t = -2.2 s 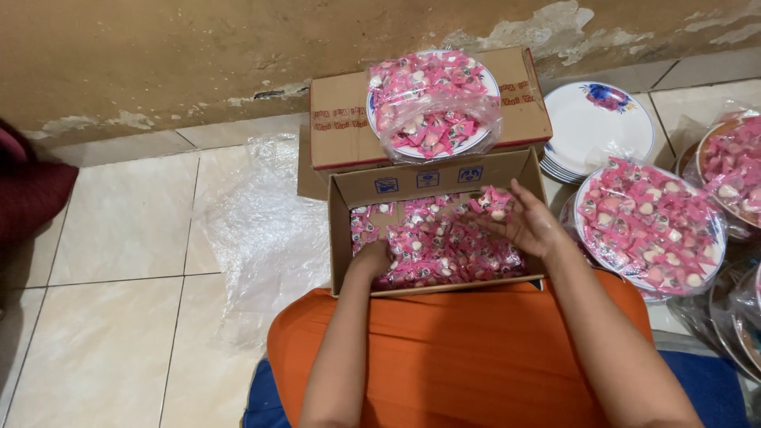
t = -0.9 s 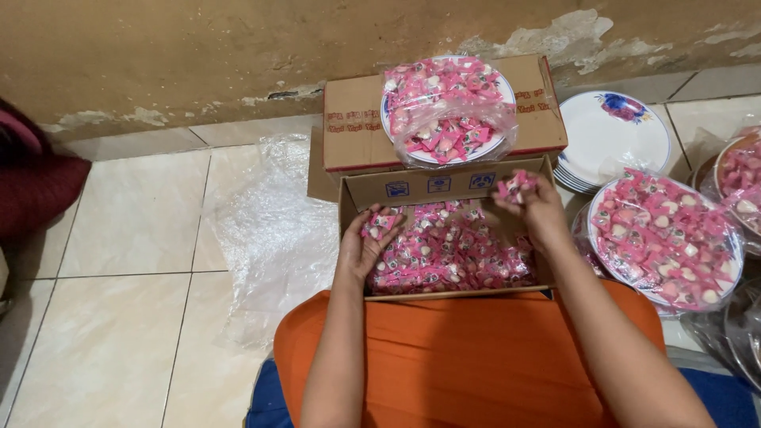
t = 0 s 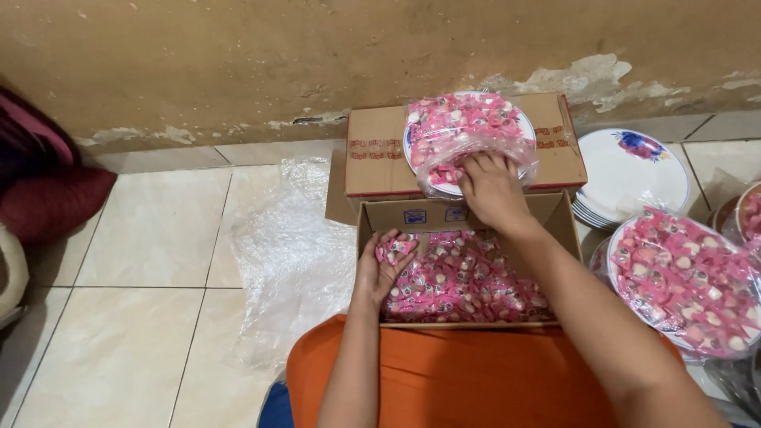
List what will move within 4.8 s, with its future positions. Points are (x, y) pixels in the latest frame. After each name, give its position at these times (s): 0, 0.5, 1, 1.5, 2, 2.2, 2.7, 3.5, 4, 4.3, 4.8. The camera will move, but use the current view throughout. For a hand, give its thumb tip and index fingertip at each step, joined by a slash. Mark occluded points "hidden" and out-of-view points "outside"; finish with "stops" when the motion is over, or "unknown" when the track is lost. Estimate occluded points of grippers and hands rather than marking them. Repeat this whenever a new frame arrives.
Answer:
handful of pink wrapped candies: (396, 248) (395, 247) (407, 234) hidden hidden hidden hidden hidden hidden hidden hidden
left hand: (376, 234)/(394, 229) (369, 233)/(393, 227) (404, 227)/(407, 208) (499, 176)/(502, 153) (501, 177)/(501, 154) (514, 183)/(523, 141) (501, 177)/(499, 107) (411, 166)/(396, 144) (402, 238)/(401, 226) (410, 275)/(405, 264) (399, 292)/(405, 272)
right hand: (460, 175)/(460, 165) (467, 174)/(466, 159) (586, 228)/(570, 228) (541, 243)/(533, 248) (545, 234)/(534, 246) (544, 237)/(535, 250) (541, 238)/(534, 245) (503, 269)/(497, 249) (516, 226)/(520, 218) (504, 194)/(495, 184) (512, 235)/(507, 227)

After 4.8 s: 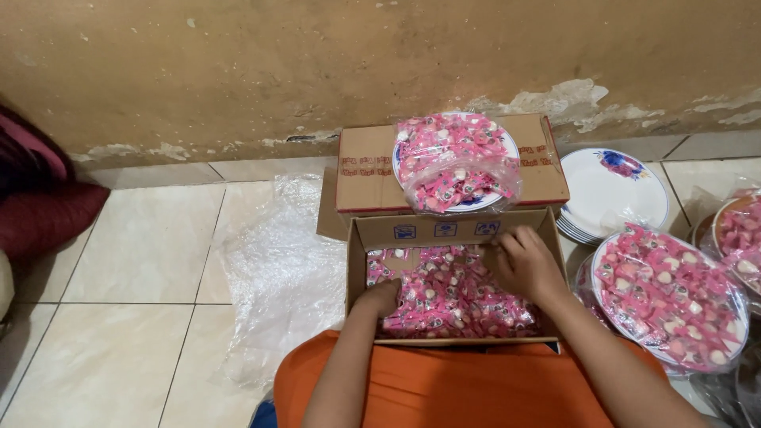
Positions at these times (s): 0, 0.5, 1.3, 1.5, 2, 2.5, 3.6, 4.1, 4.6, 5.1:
left hand: (392, 307)/(398, 287) (402, 277)/(402, 267) (400, 310)/(400, 304) (393, 306)/(394, 299) (396, 261)/(399, 254) (377, 246)/(393, 241) (381, 257)/(384, 250) (391, 270)/(384, 249) stops
right hand: (501, 250)/(496, 243) (483, 316)/(471, 296) (507, 261)/(499, 240) (508, 263)/(498, 238) (523, 239)/(503, 234) (529, 241)/(504, 233) (492, 197)/(473, 184) (470, 193)/(458, 173) (477, 210)/(456, 191) (486, 207)/(477, 200)

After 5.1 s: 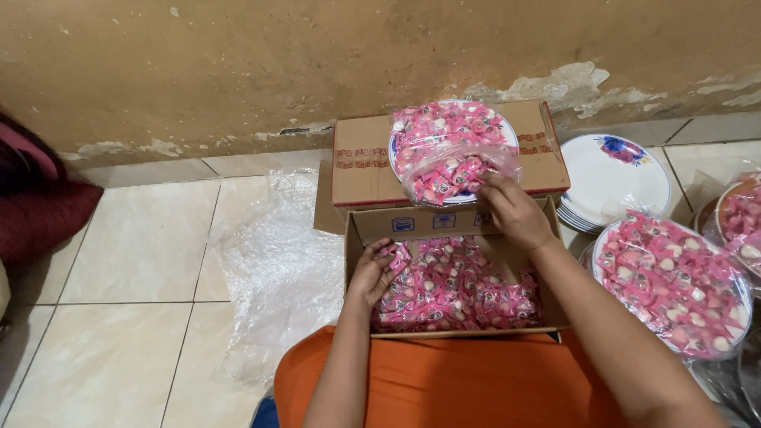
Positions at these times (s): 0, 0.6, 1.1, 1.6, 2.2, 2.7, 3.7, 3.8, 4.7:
handful of pink wrapped candies: (396, 256) (395, 257) (395, 257) (394, 256) (445, 236) (481, 202) hidden hidden hidden
left hand: (392, 257)/(384, 241) (388, 256)/(384, 243) (387, 255)/(383, 244) (381, 253)/(384, 242) (437, 246)/(433, 222) (419, 226)/(413, 210) (418, 193)/(403, 186) (414, 192)/(404, 188) (404, 188)/(400, 185)
right hand: (488, 195)/(479, 188) (492, 196)/(488, 191) (491, 192)/(487, 189) (489, 206)/(486, 199) (442, 257)/(445, 224) (474, 201)/(476, 185) (480, 184)/(455, 172) (488, 177)/(460, 167) (510, 182)/(513, 176)

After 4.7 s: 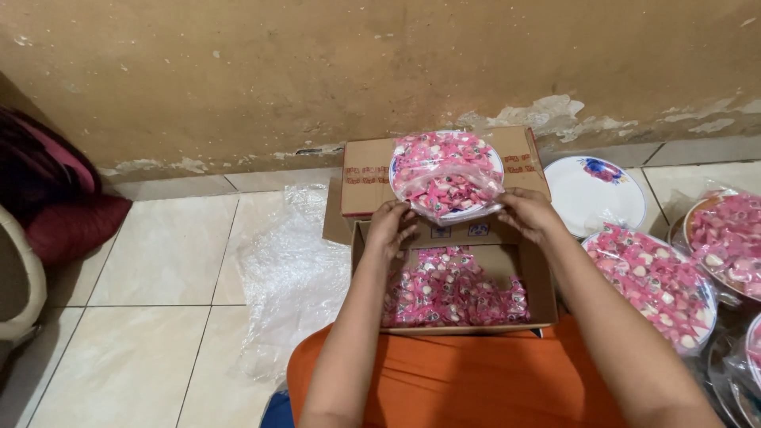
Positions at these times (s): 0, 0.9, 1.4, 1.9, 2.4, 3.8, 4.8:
clear plastic bag: (448, 181) (457, 189) (458, 199) (455, 206) (459, 211) (459, 212) (459, 226)
left hand: (405, 205)/(402, 202) (409, 208)/(406, 197) (412, 226)/(404, 220) (405, 233)/(400, 239) (403, 240)/(398, 240) (395, 255)/(389, 247) (397, 292)/(399, 284)
right hand: (498, 199)/(501, 195) (515, 196)/(518, 190) (518, 204)/(520, 202) (523, 214)/(527, 212) (526, 221)/(529, 220) (525, 257)/(534, 241) (515, 277)/(515, 276)

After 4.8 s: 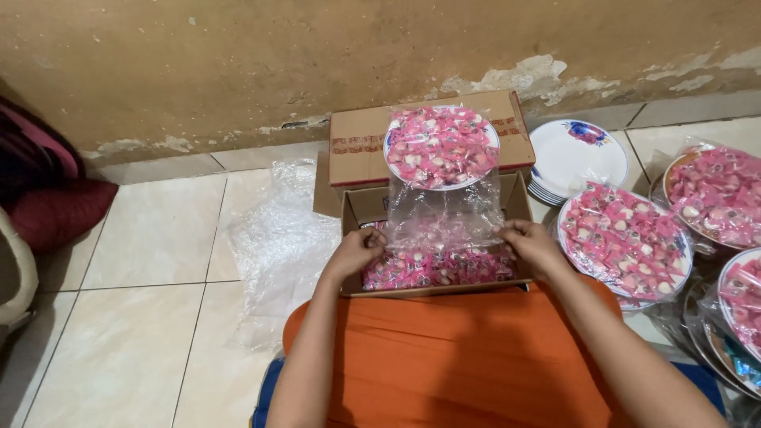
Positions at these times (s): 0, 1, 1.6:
clear plastic bag: (444, 185) (438, 155) (439, 156)
left hand: (387, 256)/(389, 248) (386, 182)/(390, 184) (397, 169)/(400, 174)
right hand: (499, 234)/(500, 234) (493, 186)/(494, 183) (487, 154)/(486, 170)

